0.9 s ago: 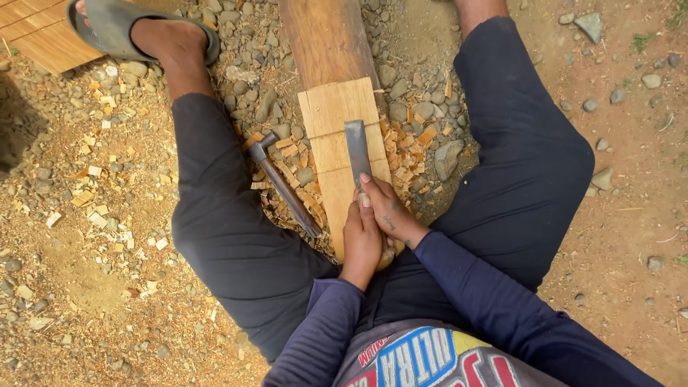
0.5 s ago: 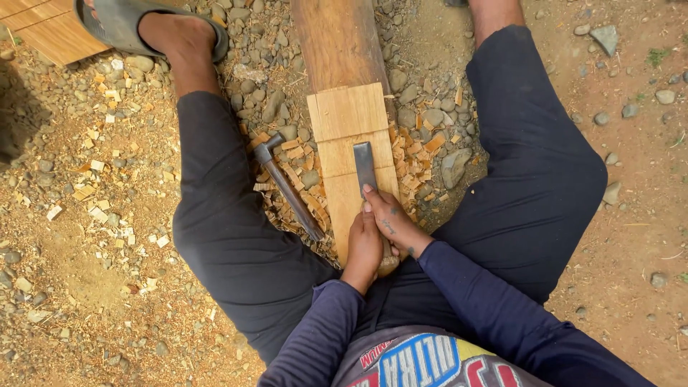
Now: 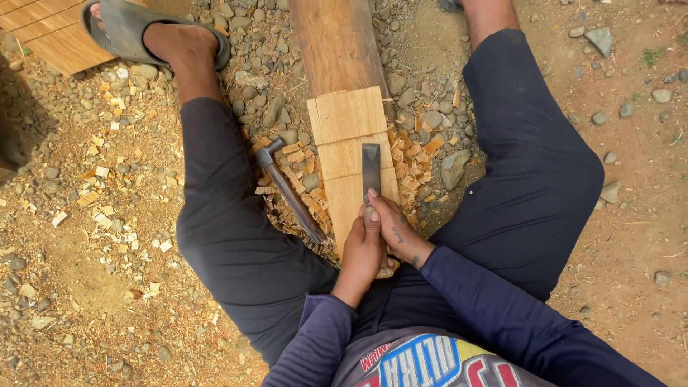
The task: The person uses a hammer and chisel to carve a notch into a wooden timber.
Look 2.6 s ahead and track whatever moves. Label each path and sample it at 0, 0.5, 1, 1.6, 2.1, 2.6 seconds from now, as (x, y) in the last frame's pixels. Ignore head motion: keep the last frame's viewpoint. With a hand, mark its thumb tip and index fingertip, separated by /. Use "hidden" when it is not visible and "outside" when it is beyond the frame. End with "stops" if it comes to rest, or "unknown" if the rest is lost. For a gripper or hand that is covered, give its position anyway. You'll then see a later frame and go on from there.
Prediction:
wide steel chisel: (372, 199) (374, 188) (375, 199) (379, 194) (375, 202) (379, 180)
left hand: (374, 212)/(377, 211) (375, 193)/(390, 200) (373, 205)/(389, 212) (372, 200)/(389, 207) (373, 212)/(383, 215) (375, 192)/(392, 194)
right hand: (375, 191)/(363, 212) (378, 177)/(368, 195) (381, 194)/(370, 213) (365, 205)/(379, 204) (363, 211)/(364, 214) (369, 186)/(373, 198)

